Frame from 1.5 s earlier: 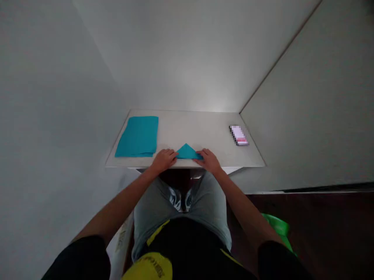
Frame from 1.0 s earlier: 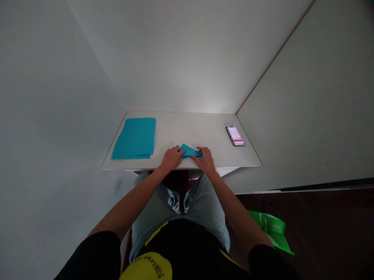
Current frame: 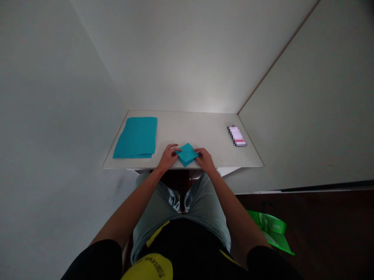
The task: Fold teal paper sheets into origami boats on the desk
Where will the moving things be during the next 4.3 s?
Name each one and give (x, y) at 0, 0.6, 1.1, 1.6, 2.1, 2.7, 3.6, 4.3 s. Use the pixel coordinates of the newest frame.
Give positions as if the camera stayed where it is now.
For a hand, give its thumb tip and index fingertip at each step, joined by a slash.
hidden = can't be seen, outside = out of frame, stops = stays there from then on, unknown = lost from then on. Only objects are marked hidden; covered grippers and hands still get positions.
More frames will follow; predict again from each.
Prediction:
teal origami paper boat: (188, 154) (186, 158) (185, 162) (186, 153) (184, 157) (188, 159) (184, 153) (186, 156)
left hand: (178, 154)/(181, 151) (178, 155)/(180, 148) (179, 172)/(183, 158) (177, 153)/(179, 149) (178, 162)/(183, 157) (185, 168)/(187, 160) (183, 150)/(181, 147) (185, 153)/(184, 151)
right hand: (196, 157)/(192, 152) (193, 155)/(192, 150) (191, 174)/(189, 159) (194, 152)/(192, 152) (188, 162)/(184, 155) (193, 166)/(194, 157) (187, 156)/(188, 148) (187, 158)/(187, 151)

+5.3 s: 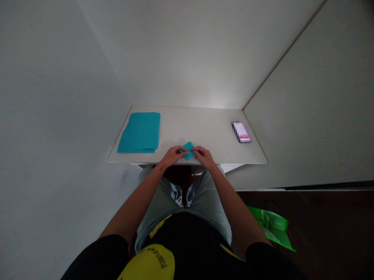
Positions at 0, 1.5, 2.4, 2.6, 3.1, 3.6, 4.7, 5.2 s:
teal origami paper boat: (188, 150) (187, 149) (189, 152) (191, 153) (194, 149) (212, 140) (227, 119) (227, 119)
teal paper sheet: (141, 132) (141, 132) (141, 132) (141, 132) (141, 132) (141, 132) (141, 132) (174, 110)
left hand: (188, 153)/(186, 153) (172, 145)/(171, 142) (181, 155)/(178, 145) (186, 159)/(186, 153) (185, 153)/(185, 153) (179, 148)/(177, 144) (147, 144)/(148, 142) (139, 126)/(139, 127)
right hand: (193, 152)/(191, 150) (201, 145)/(204, 146) (198, 156)/(196, 146) (198, 156)/(199, 146) (200, 152)/(200, 145) (221, 146)/(219, 146) (202, 148)/(201, 146) (203, 148)/(203, 144)

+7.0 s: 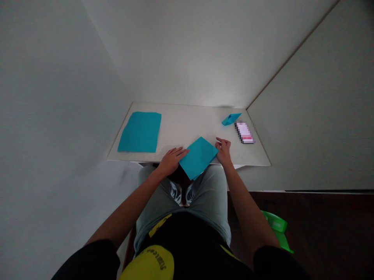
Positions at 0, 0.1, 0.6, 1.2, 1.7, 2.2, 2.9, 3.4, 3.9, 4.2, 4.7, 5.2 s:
teal paper sheet: (198, 157) (196, 159) (191, 154) (190, 151) (186, 159) (195, 150) (184, 142) (183, 146) (184, 149) stops
left hand: (179, 160)/(189, 152) (179, 157)/(188, 151) (168, 148)/(179, 145) (181, 152)/(181, 140) (196, 179)/(197, 156) (188, 149)/(189, 147) (171, 138)/(172, 135) (183, 153)/(181, 157) (189, 158)/(190, 146) (190, 158)/(189, 147) (189, 159)/(188, 146) (180, 150)/(175, 137)
right hand: (216, 141)/(214, 138) (221, 141)/(219, 138) (187, 159)/(187, 148) (201, 149)/(201, 141) (200, 160)/(200, 152) (212, 146)/(206, 144) (208, 147)/(206, 138) (197, 146)/(205, 137) (198, 150)/(199, 138) (191, 155)/(190, 146) (189, 149)/(185, 142) (187, 149)/(185, 142)

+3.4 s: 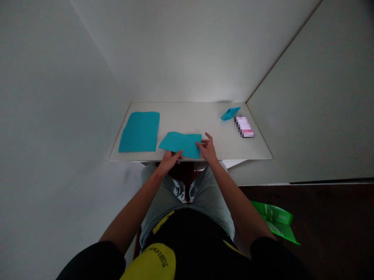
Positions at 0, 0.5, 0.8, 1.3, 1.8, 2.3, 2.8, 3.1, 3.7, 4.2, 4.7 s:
teal paper sheet: (182, 144) (184, 146) (182, 146) (182, 146) (183, 148) (185, 149) (186, 152) (186, 153) (186, 152) (186, 154) (188, 152)
left hand: (183, 150)/(181, 154) (190, 155)/(189, 143) (190, 155)/(188, 144) (189, 156)/(188, 143) (180, 148)/(174, 135) (188, 160)/(184, 145) (183, 163)/(184, 151) (180, 158)/(183, 154) (183, 166)/(185, 152) (174, 157)/(174, 157) (173, 149)/(170, 139)
right hand: (196, 143)/(205, 133) (198, 147)/(199, 135) (191, 152)/(189, 144) (189, 146)/(185, 139) (187, 147)/(185, 140) (188, 153)/(185, 146) (189, 168)/(187, 150) (193, 159)/(186, 153) (191, 162)/(187, 153) (201, 155)/(202, 156) (202, 148)/(201, 140)

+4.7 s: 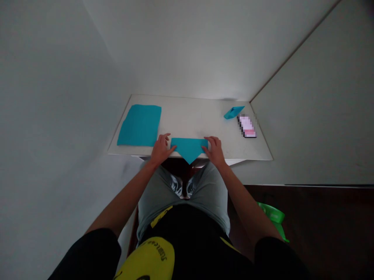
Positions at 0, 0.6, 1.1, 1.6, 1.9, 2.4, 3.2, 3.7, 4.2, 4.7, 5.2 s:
left hand: (174, 145)/(171, 135) (173, 156)/(177, 154) (176, 155)/(175, 155) (176, 150)/(175, 141) (177, 146)/(178, 139) (177, 156)/(181, 147) (176, 147)/(177, 146) (180, 148)/(180, 148) (180, 159)/(180, 156) (180, 155)/(180, 154) (188, 148)/(189, 139)
right hand: (203, 146)/(203, 138) (205, 157)/(200, 154) (204, 156)/(202, 156) (202, 148)/(200, 139) (203, 145)/(203, 144) (193, 155)/(188, 146) (205, 154)/(204, 153) (205, 148)/(204, 146) (202, 158)/(203, 153) (203, 156)/(204, 150) (200, 150)/(201, 143)

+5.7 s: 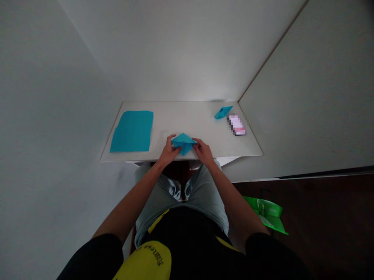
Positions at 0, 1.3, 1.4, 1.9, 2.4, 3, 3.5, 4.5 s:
teal paper sheet: (183, 143) (183, 153) (184, 153) (187, 147) (186, 148) (187, 135) (188, 139) (190, 147)
left hand: (181, 147)/(176, 136) (179, 154)/(184, 145) (181, 161)/(183, 146) (182, 147)/(182, 146) (177, 144)/(178, 145) (182, 143)/(177, 144) (188, 150)/(186, 151) (188, 149)/(188, 143)
right hand: (194, 145)/(191, 139) (184, 154)/(181, 145) (187, 158)/(185, 146) (195, 148)/(194, 148) (197, 146)/(194, 146) (194, 142)/(197, 136) (187, 144)/(190, 139) (191, 147)/(189, 137)

